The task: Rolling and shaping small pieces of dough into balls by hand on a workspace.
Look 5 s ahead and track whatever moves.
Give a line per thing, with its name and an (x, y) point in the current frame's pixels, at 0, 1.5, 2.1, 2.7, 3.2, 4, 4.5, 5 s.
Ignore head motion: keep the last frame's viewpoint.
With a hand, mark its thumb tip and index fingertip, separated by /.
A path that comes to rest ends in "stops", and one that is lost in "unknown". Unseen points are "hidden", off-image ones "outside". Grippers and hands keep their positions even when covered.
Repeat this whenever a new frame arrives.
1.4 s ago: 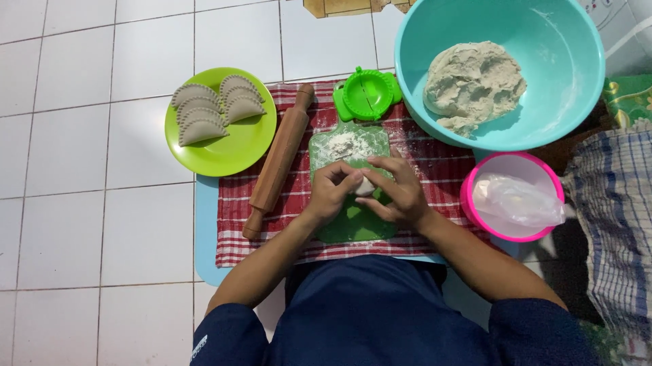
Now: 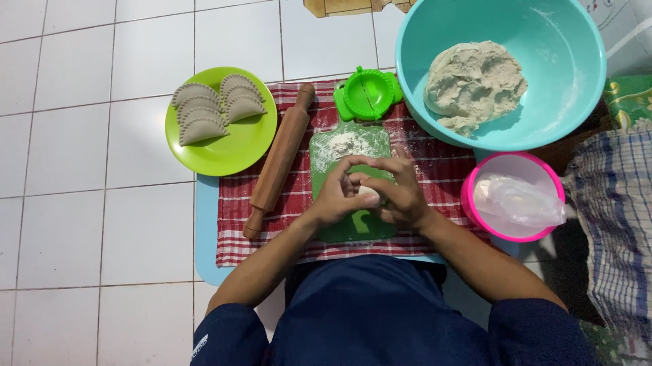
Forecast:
left hand: (375, 201)/(371, 159) (373, 197)/(371, 169) (372, 198)/(374, 166) (374, 193)/(371, 163) (374, 189)/(375, 182) (382, 210)/(377, 180) (378, 202)/(376, 177) (375, 199)/(372, 163)
right hand: (363, 199)/(359, 182) (362, 198)/(359, 182) (359, 199)/(361, 184) (353, 196)/(370, 168) (358, 194)/(359, 177) (366, 206)/(364, 183) (358, 202)/(357, 186) (364, 195)/(366, 186)

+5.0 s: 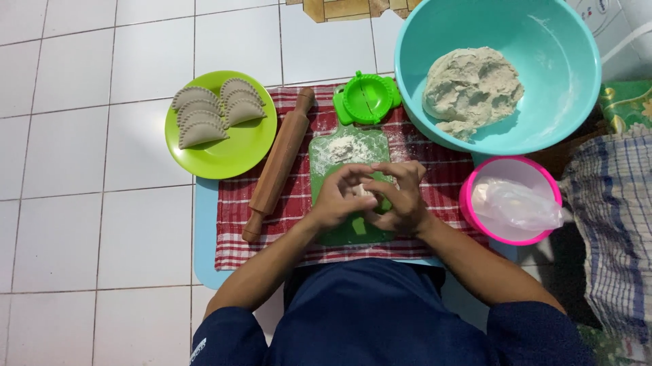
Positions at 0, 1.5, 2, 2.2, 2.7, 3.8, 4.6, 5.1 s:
small piece of dough: (364, 190) (363, 193) (365, 196) (361, 193) (357, 188) (366, 194) (370, 180) (368, 177)
left hand: (375, 201)/(372, 166) (365, 187)/(375, 174) (382, 201)/(380, 183) (375, 197)/(374, 186) (370, 193)/(372, 174) (371, 189)/(375, 178) (372, 188)/(367, 165) (368, 182)/(368, 167)
right hand: (363, 197)/(365, 188) (363, 198)/(368, 183) (362, 200)/(364, 184) (359, 198)/(359, 183) (361, 194)/(358, 177) (363, 196)/(361, 177) (374, 181)/(371, 171) (370, 181)/(371, 173)

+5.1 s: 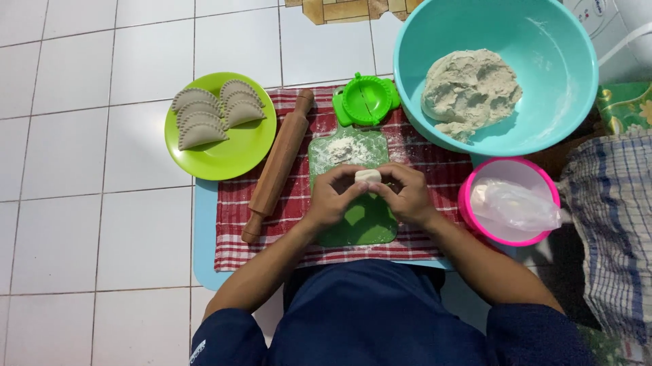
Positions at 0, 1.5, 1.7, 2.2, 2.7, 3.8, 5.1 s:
left hand: (367, 183)/(367, 168) (368, 173)/(374, 169) (365, 169)/(368, 168) (365, 181)/(368, 178) (363, 181)/(359, 181) (363, 176)/(365, 175) (364, 181)/(372, 181)
right hand: (369, 181)/(370, 174) (368, 184)/(378, 174) (366, 179)/(381, 185) (370, 182)/(382, 198) (362, 193)/(369, 192) (369, 178)/(372, 185) (368, 182)/(380, 200)

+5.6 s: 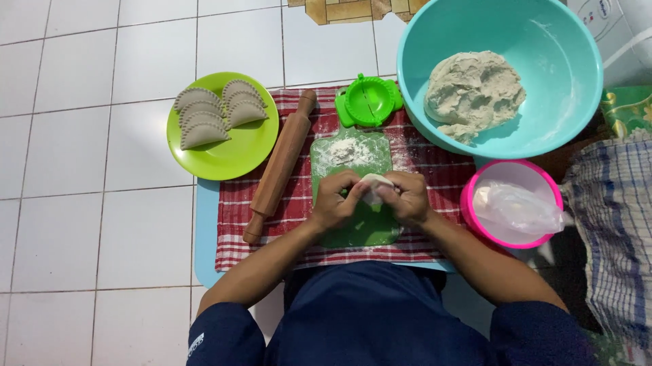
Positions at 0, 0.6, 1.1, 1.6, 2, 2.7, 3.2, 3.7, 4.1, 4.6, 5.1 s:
small piece of dough: (375, 188) (370, 194) (373, 183) (371, 194) (377, 184) (377, 206) (372, 205) (367, 207) (367, 199) (370, 197) (374, 196)
left hand: (366, 182)/(367, 189) (364, 182)/(364, 186) (361, 172)/(363, 171) (366, 181)/(360, 190) (359, 179)/(366, 178) (371, 190)/(366, 204) (371, 196)/(358, 218) (363, 181)/(350, 202) (356, 177)/(348, 197) (369, 189)/(367, 207) (364, 188)/(357, 206)
right hand: (377, 185)/(384, 197) (365, 195)/(374, 201) (371, 178)/(372, 184) (375, 185)/(376, 198) (375, 187)/(378, 186) (377, 186)/(392, 208) (368, 201)/(382, 210) (365, 205)/(377, 211) (361, 205)/(373, 207) (366, 205)/(380, 217) (370, 198)/(383, 215)

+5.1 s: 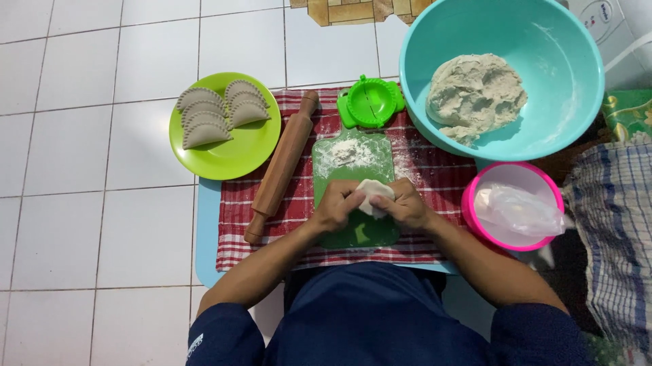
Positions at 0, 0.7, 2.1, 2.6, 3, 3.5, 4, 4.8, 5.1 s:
small piece of dough: (375, 196) (374, 198) (368, 205) (368, 184) (373, 191) (371, 185) (365, 180) (367, 174) (370, 173)
left hand: (365, 188)/(358, 207) (365, 185)/(356, 210) (368, 187)/(359, 197) (370, 187)/(360, 202) (377, 189)/(369, 191) (360, 176)/(361, 191) (353, 165)/(357, 175) (368, 182)/(361, 159) (365, 174)/(360, 161)
right hand: (371, 198)/(383, 215) (368, 203)/(383, 212) (360, 210)/(369, 209) (373, 191)/(379, 193) (381, 181)/(389, 201) (377, 179)/(378, 186) (370, 179)/(373, 170) (378, 169)/(373, 161) (378, 166)/(378, 161)

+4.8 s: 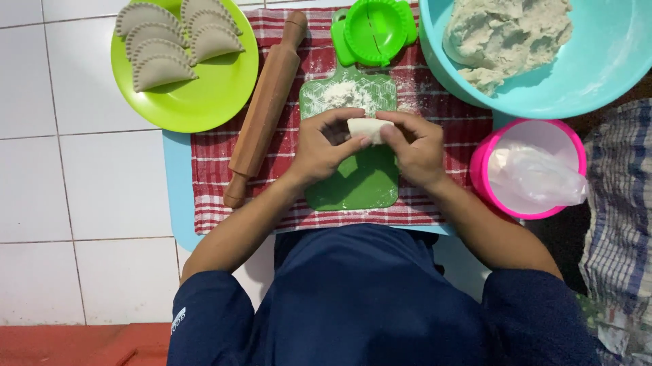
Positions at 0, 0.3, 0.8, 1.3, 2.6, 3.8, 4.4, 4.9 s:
small piece of dough: (370, 130) (373, 130) (382, 119) (387, 116) (365, 155) (371, 157) (371, 160) (377, 162)
left hand: (371, 140)/(363, 110) (368, 131)/(362, 113) (377, 146)/(371, 113) (374, 164)/(376, 122) (375, 157)/(384, 130) (389, 177)/(387, 123) (381, 164)/(378, 131) (386, 163)/(386, 142)
right hand: (384, 125)/(379, 113) (385, 121)/(384, 113) (382, 123)/(389, 106) (382, 124)/(393, 97) (356, 163)/(354, 146) (372, 174)/(368, 142) (359, 171)/(363, 142) (360, 163)/(365, 132)

